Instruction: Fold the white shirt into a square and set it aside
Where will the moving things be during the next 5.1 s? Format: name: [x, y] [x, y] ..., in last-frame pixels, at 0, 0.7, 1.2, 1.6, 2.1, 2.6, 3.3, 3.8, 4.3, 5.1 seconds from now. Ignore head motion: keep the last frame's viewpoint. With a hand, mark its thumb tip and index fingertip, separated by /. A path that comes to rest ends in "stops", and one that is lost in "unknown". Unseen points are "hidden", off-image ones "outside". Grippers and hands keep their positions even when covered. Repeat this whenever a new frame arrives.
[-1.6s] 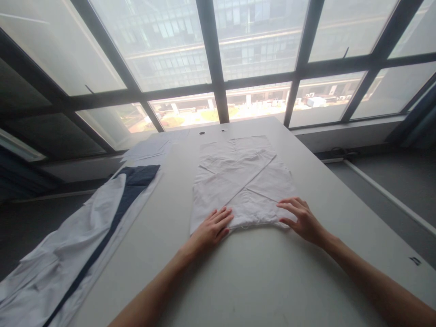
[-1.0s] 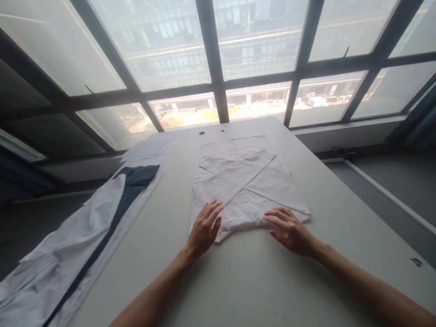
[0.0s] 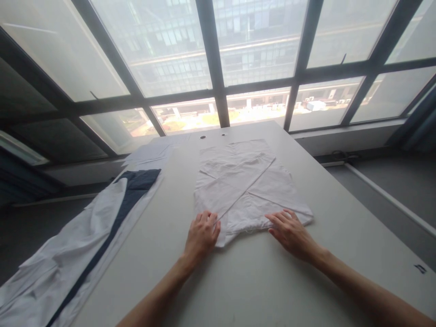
white shirt: [244, 183] [248, 186] [247, 186] [248, 187] [247, 187] [249, 190] [249, 194] [249, 194] [249, 195] [253, 198]
left hand: [218, 222]/[218, 219] [225, 229]/[232, 227] [231, 247]/[240, 229] [226, 235]/[232, 220] [214, 217]/[217, 211] [232, 233]/[234, 224] [224, 227]/[231, 221] [220, 222]/[226, 215] [214, 217]/[216, 213] [228, 233]/[232, 222]
right hand: [272, 228]/[264, 218] [286, 211]/[282, 206] [285, 211]/[283, 208] [286, 211]/[283, 208] [276, 224]/[272, 221] [291, 208]/[290, 213] [279, 227]/[273, 223] [278, 227]/[274, 223] [287, 215]/[288, 207] [304, 201]/[301, 197]

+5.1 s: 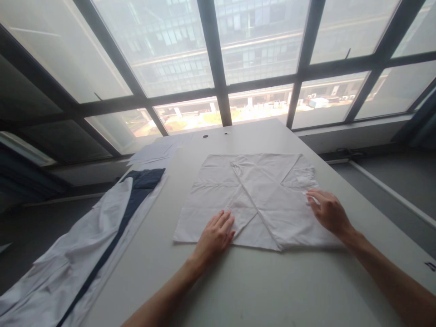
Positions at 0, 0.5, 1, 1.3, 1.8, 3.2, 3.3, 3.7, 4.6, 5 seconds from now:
white shirt: [258, 196] [257, 196] [256, 197] [257, 198] [255, 200] [255, 200] [255, 200] [255, 200] [258, 200] [259, 206]
left hand: [233, 231]/[237, 220] [223, 220]/[225, 211] [221, 226]/[223, 214] [217, 232]/[221, 222] [217, 229]/[220, 230] [223, 236]/[230, 223] [226, 240]/[233, 228] [224, 247]/[231, 227] [173, 254]/[183, 250] [169, 267]/[174, 267]
right hand: [309, 198]/[305, 195] [307, 201]/[304, 196] [309, 200]/[306, 195] [306, 199]/[303, 195] [247, 246]/[245, 247] [244, 236]/[239, 224] [242, 234]/[239, 215] [260, 230]/[252, 220] [352, 242]/[346, 239] [365, 246]/[360, 242]

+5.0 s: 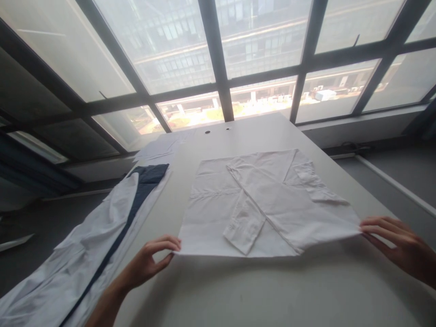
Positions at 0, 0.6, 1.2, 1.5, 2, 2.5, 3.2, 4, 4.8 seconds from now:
white shirt: [259, 199] [257, 186] stops
left hand: [174, 254]/[178, 255] [181, 203]/[182, 203] [192, 200]/[193, 195] [204, 197]/[205, 188] [251, 215]/[253, 198] [250, 214]/[253, 199] [204, 211]/[202, 197] [202, 208]/[201, 195] [218, 224]/[224, 208]
right hand: [365, 239]/[359, 234] [341, 186]/[340, 185] [319, 182]/[322, 183] [312, 182]/[312, 177] [257, 212]/[251, 196] [290, 200]/[282, 186] [300, 194]/[293, 181] [344, 175]/[342, 162] [302, 193]/[293, 191]

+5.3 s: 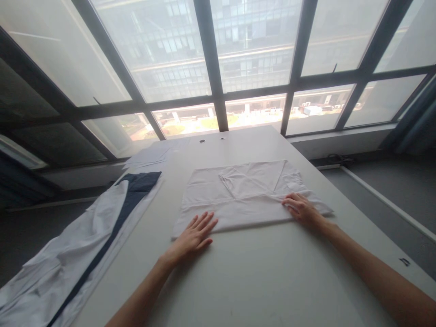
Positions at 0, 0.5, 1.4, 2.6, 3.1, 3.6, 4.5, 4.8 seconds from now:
white shirt: [247, 196] [251, 221] [247, 216] stops
left hand: [212, 242]/[218, 222] [210, 282]/[219, 253] [250, 260]/[255, 233] [250, 260]/[254, 235] [245, 256]/[252, 231] [246, 255]/[252, 232] [248, 256]/[251, 230] [228, 251]/[232, 230]

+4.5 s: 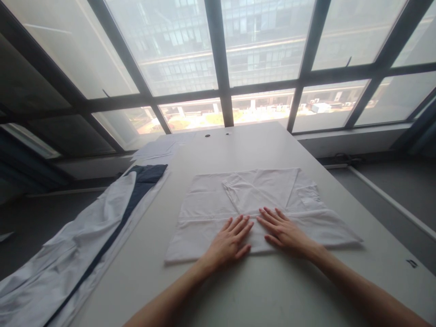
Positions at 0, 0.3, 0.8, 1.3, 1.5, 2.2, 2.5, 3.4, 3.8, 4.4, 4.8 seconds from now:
left hand: [250, 248]/[254, 224] [231, 243]/[235, 223] [201, 236]/[204, 219] [202, 229]/[205, 213] unknown
right hand: [266, 237]/[256, 217] [278, 235]/[268, 215] [302, 225]/[294, 208] unknown

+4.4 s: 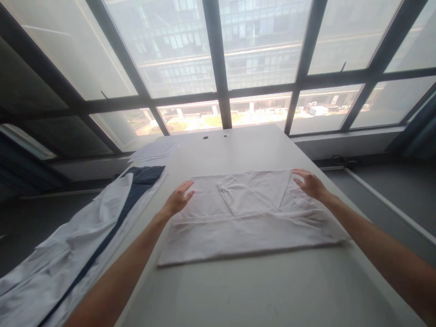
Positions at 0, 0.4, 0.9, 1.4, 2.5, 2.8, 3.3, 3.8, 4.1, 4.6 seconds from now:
left hand: [195, 190]/[194, 181] [196, 179]/[197, 173] [194, 175]/[195, 174] [185, 181]/[186, 181] [236, 199]/[236, 188] [238, 201]/[236, 189] [200, 201]/[196, 192] [236, 206]/[237, 195] [236, 206]/[237, 194] unknown
right hand: [294, 178]/[290, 172] [281, 173]/[276, 170] [281, 169]/[278, 169] [291, 175]/[289, 176] [253, 189]/[251, 181] [249, 194]/[249, 184] unknown

